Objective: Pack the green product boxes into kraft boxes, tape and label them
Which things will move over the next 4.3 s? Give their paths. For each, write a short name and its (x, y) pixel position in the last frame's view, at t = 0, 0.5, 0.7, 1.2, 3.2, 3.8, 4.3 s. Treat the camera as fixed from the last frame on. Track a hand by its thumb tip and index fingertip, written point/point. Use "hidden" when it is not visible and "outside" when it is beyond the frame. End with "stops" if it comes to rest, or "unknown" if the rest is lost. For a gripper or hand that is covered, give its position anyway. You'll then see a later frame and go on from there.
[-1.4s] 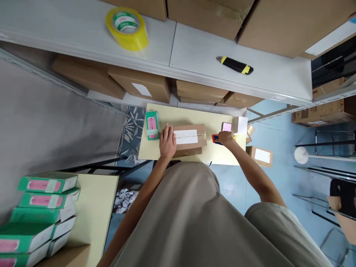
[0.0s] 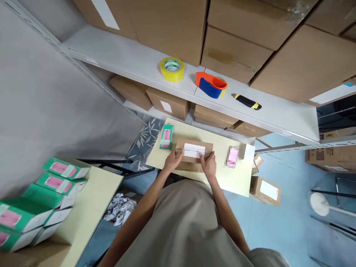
small kraft box: (193, 154) (196, 146) (192, 154) (192, 155) (91, 207) (52, 224) (51, 223)
left hand: (184, 151)/(179, 151) (181, 156)/(179, 150) (175, 166)/(177, 158) (174, 144)/(176, 145) (69, 230)/(61, 227) outside outside
right hand: (200, 154)/(212, 150) (209, 156)/(215, 153) (208, 164)/(208, 164) (215, 152)/(209, 154) (125, 186)/(127, 185) (76, 197)/(84, 190) (71, 197)/(83, 188)

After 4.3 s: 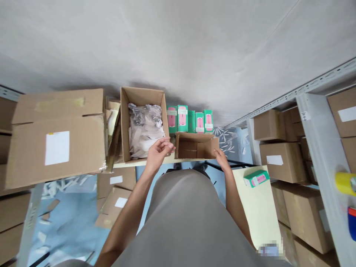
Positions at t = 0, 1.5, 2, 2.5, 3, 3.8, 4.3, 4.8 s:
left hand: (173, 145)/(170, 139) (170, 150)/(170, 143) (170, 151)/(170, 144) (171, 152)/(171, 145) (170, 153)/(171, 146) (170, 157)/(170, 150) stops

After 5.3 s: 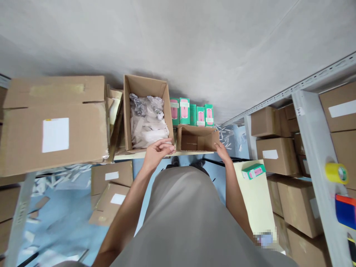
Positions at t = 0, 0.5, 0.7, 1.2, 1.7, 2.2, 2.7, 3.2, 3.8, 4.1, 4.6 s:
clear plastic cushioning: hidden hidden hidden hidden hidden (147, 105) (209, 135) (204, 135) (202, 139) (202, 139) hidden
clear plastic cushioning: hidden hidden hidden hidden hidden hidden hidden hidden (158, 104) (169, 100) (199, 138)
left hand: (175, 148)/(172, 141) (170, 149)/(169, 143) (171, 152)/(169, 145) (170, 160)/(171, 153) (161, 117)/(155, 110) (157, 112)/(151, 108) (200, 138)/(199, 137) (199, 140)/(198, 134) (167, 101)/(160, 100) (163, 99)/(161, 97) (186, 140)/(186, 131)
right hand: (214, 142)/(211, 139) (214, 141)/(212, 139) (214, 142)/(212, 139) (214, 142)/(211, 139) (213, 143)/(210, 140) (212, 143)/(211, 140) (211, 135)/(210, 136) (203, 139)/(205, 136) (210, 142)/(208, 140) (211, 142)/(211, 136) (209, 140)/(214, 133)

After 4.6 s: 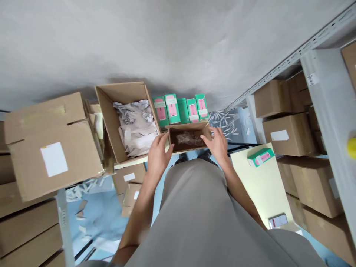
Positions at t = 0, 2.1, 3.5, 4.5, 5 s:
small kraft box: (189, 137) (305, 209) (282, 197) (190, 138) (190, 140)
green product box: (261, 157) (295, 164) (279, 194) (189, 139) (189, 139)
left hand: (173, 143)/(172, 134) (295, 182)/(289, 168) (269, 177)/(266, 178) (160, 137)/(158, 135) (134, 110)/(133, 115)
right hand: (201, 137)/(205, 128) (313, 228)/(303, 219) (291, 217)/(287, 218) (211, 140)/(211, 142) (211, 142)/(211, 143)

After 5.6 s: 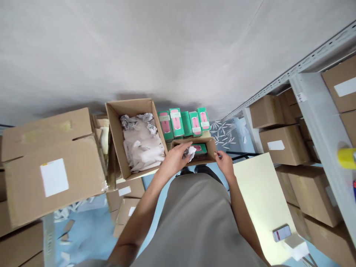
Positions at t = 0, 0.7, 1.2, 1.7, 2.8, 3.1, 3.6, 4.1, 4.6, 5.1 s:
small kraft box: (195, 151) (193, 151) (193, 150) (213, 162) (275, 201) (276, 202) (269, 198) stops
orange and blue tape dispenser: (354, 190) (354, 190) (354, 190) (354, 190) (354, 190) (354, 190) (354, 190) outside (329, 202) (291, 210)
green product box: (199, 150) (193, 151) (194, 150) (213, 160) (284, 202) stops
crumpled paper wad: (191, 152) (198, 148) (198, 149) (217, 160) (282, 204) hidden hidden hidden hidden hidden
crumpled paper wad: hidden (154, 134) (186, 153) (208, 168) (277, 204) hidden hidden hidden hidden hidden
left hand: (186, 148)/(183, 141) (164, 132)/(160, 132) (182, 155)/(184, 148) (195, 161)/(194, 153) (272, 203)/(281, 192) (273, 193)/(289, 186) (271, 190)/(270, 192) (350, 198)/(354, 202) (333, 217)/(333, 216) (298, 221)/(294, 218)
right hand: (215, 153)/(214, 154) (215, 156)/(213, 157) (215, 156)/(213, 157) (236, 174)/(233, 174) (279, 220)/(280, 214) (281, 217)/(299, 218) (281, 216)/(278, 212) outside (348, 217)/(336, 209) (304, 222)/(294, 212)

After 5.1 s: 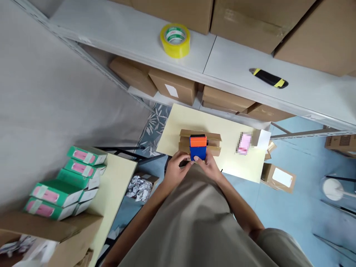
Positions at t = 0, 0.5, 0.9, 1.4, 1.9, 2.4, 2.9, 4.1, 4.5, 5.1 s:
orange and blue tape dispenser: (198, 147) (196, 160) (198, 160) (211, 150) (211, 138) (210, 137) (206, 144) (247, 150) (233, 150) (227, 147)
left hand: (192, 160)/(191, 159) (189, 149)/(188, 149) (187, 150)/(186, 151) (175, 137)/(175, 141) (163, 133)/(164, 137) (169, 137)/(170, 142) (174, 138)/(174, 141) (194, 138)/(193, 130) (193, 138)/(192, 130) (191, 140)/(180, 133)
right hand: (196, 156)/(195, 150) (198, 169)/(200, 164) (198, 166)/(206, 165) (208, 155)/(218, 155) (207, 141)/(220, 142) (206, 141)/(216, 142) (203, 147)/(211, 148) (239, 153)/(248, 154) (224, 151)/(228, 150) (217, 145)/(221, 142)

